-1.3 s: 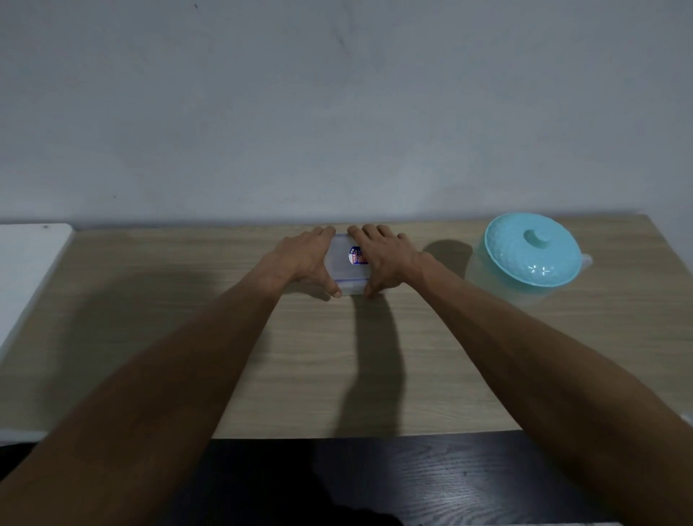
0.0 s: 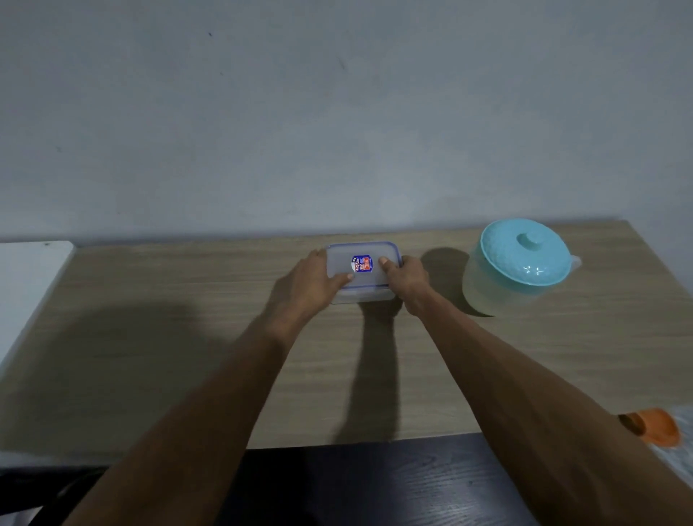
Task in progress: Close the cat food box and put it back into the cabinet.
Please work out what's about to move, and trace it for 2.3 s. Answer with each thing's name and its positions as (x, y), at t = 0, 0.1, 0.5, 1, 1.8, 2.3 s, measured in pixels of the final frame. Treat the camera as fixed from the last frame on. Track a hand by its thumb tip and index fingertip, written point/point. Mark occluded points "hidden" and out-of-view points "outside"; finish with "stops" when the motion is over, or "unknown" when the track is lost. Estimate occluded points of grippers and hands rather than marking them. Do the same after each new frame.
clear plastic cat food box with blue-rimmed lid: (363, 270) (361, 270) (362, 269) (352, 319) (328, 523) (309, 448)
left hand: (361, 276)/(336, 257) (341, 273)/(326, 263) (339, 274)/(335, 281) (319, 322)/(318, 334) outside/(280, 520) (282, 473)/(273, 448)
right hand: (381, 256)/(387, 268) (382, 256)/(388, 268) (381, 255)/(386, 266) (376, 301)/(382, 310) (358, 506)/(362, 505) (330, 433)/(340, 429)

